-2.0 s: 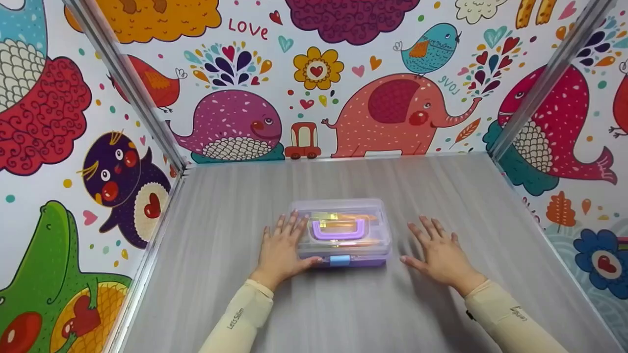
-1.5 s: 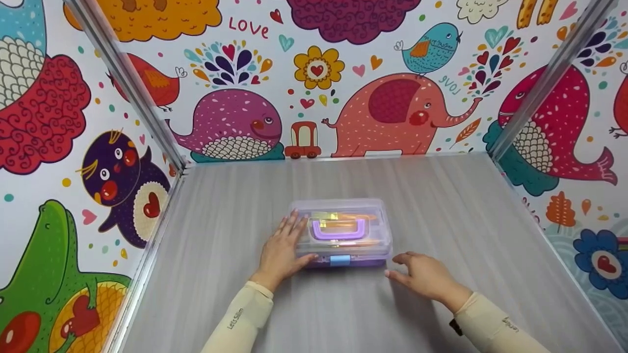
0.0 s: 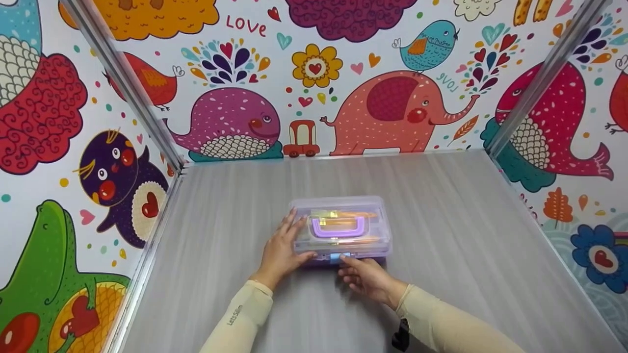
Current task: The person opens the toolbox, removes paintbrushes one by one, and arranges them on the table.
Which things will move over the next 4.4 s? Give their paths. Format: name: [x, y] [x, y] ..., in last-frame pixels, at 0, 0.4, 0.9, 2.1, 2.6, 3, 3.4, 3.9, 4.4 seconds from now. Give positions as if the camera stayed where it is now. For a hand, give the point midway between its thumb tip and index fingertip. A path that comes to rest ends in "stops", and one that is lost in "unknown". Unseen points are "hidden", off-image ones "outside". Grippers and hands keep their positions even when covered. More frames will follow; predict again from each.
right hand: [340, 266] [341, 266] [342, 263] [341, 271] [343, 276] [351, 280] [389, 277] [382, 237] [376, 237]

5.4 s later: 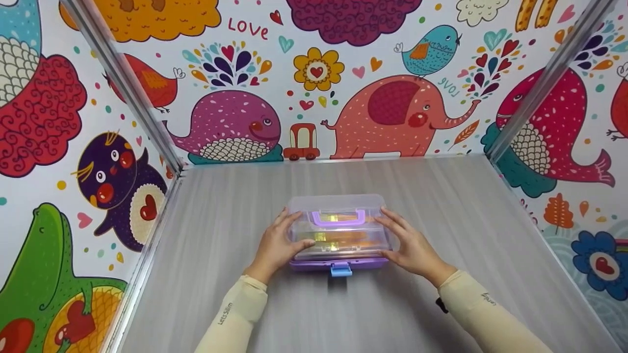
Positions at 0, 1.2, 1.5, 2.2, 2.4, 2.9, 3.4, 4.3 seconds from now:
purple toolbox with clear lid: [339, 233] [339, 233] [338, 232] [338, 230] [339, 228] [338, 222] [339, 220] [338, 215]
left hand: [308, 231] [296, 252] stops
right hand: [377, 240] [378, 232] [379, 229] [378, 208] [377, 200] [378, 181] [383, 174] [384, 180]

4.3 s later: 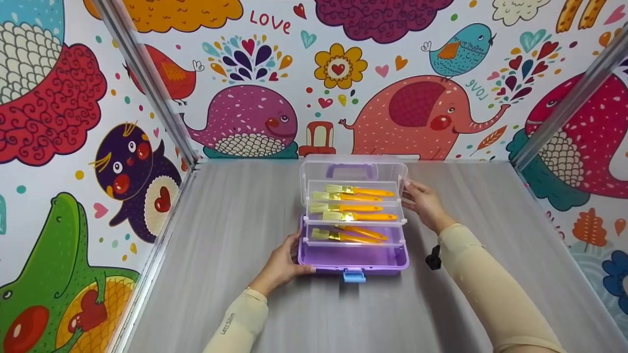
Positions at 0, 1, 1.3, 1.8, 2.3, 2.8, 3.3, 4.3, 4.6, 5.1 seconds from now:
right hand: [403, 185] [396, 190] [395, 191] [394, 193] [391, 198] [392, 203] [392, 204] [389, 202] [371, 212] [358, 219]

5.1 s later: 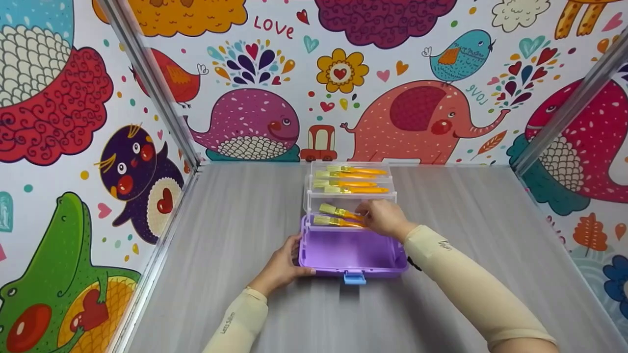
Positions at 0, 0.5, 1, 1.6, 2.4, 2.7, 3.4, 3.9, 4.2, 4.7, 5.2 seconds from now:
orange-handled paintbrush: [350, 215] [350, 215] [350, 215] [350, 213] [374, 197] [408, 198] [423, 237] [420, 241] stops
right hand: [359, 221] [356, 222] [356, 221] [355, 218] [385, 210] [415, 212] [427, 248] [423, 252] stops

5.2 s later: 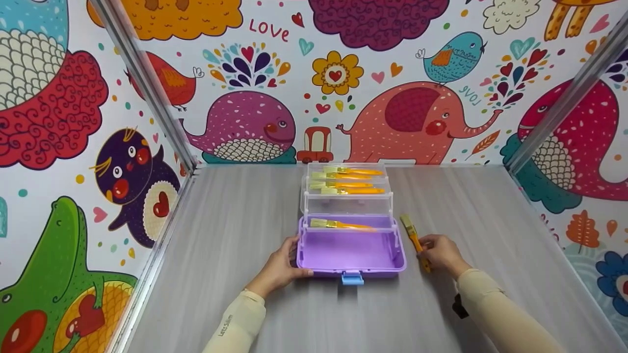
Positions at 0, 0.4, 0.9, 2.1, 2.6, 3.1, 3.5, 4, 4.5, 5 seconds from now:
right hand: [418, 254] [419, 255] [421, 255] [386, 213] [360, 219] [351, 226] stops

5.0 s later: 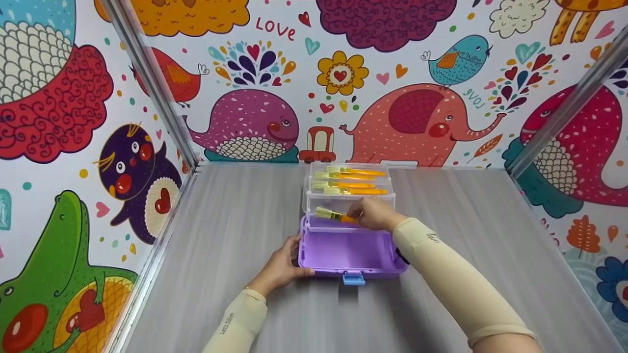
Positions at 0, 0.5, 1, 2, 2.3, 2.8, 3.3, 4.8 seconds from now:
orange-handled paintbrush: [346, 218] [349, 212] [362, 203] [421, 209] [433, 219] [439, 232] [436, 239] [432, 245]
right hand: [352, 223] [355, 217] [370, 211] [423, 218] [434, 227] [441, 240] [440, 248] [435, 253]

